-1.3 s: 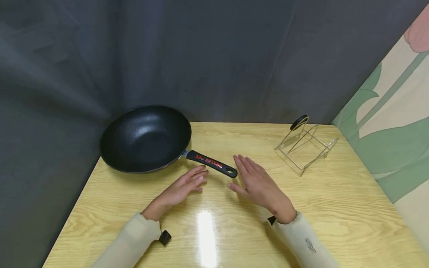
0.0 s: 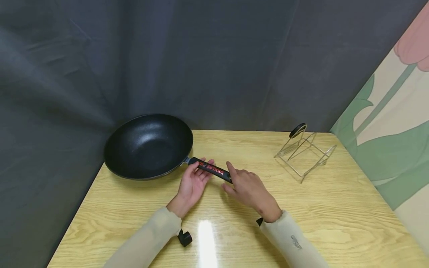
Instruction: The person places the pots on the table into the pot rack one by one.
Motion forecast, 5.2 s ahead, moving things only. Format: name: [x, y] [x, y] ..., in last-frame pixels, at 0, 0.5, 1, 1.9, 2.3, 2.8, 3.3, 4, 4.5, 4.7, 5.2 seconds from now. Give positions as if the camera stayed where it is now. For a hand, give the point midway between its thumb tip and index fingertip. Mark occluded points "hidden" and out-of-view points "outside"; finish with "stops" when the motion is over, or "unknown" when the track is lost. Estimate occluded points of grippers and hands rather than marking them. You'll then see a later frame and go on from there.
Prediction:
black wok with long handle: [149, 147] [149, 147] [149, 147] [150, 146] [149, 146] [149, 146] [150, 145] [149, 131] [158, 116] [163, 109] [188, 93]
left hand: [206, 160] [205, 154] [203, 151] [200, 150] [200, 153] [200, 157] [201, 160] [204, 157] [213, 156] [218, 156] [234, 155]
right hand: [230, 174] [229, 172] [226, 175] [221, 175] [220, 176] [219, 180] [218, 184] [219, 187] [222, 190] [225, 192] [231, 194]

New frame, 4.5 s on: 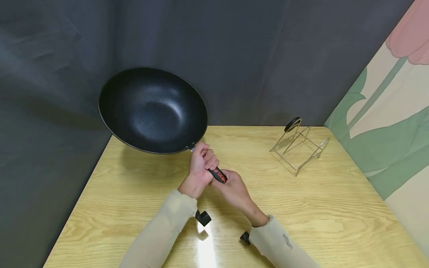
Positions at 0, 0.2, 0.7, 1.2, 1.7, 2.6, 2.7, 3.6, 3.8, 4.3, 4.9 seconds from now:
black wok with long handle: [153, 112] [158, 105] [183, 88] [214, 83] [234, 79] [267, 82] [270, 83] [298, 94] [306, 97] [322, 99] [322, 102]
left hand: [209, 151] [214, 151] [230, 150] [249, 154] [261, 155] [282, 160] [284, 161] [297, 173] [299, 175] [306, 179] [307, 182]
right hand: [219, 184] [222, 187] [227, 189] [236, 192] [245, 193] [259, 197] [260, 197] [268, 203] [269, 203] [273, 206] [274, 208]

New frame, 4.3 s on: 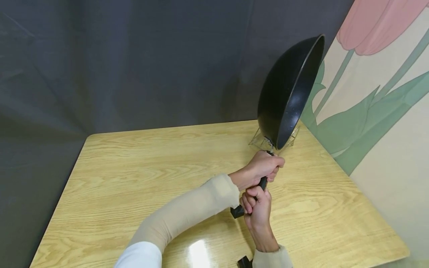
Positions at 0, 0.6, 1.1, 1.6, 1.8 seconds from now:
black wok with long handle: [288, 92] [288, 94] [289, 94] [293, 99] [297, 100]

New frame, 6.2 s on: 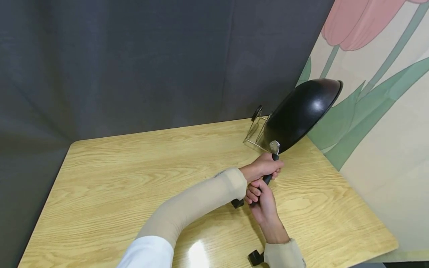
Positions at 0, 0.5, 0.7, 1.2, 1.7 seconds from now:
right hand: [260, 186] [258, 185] [257, 184] [253, 182] [251, 183]

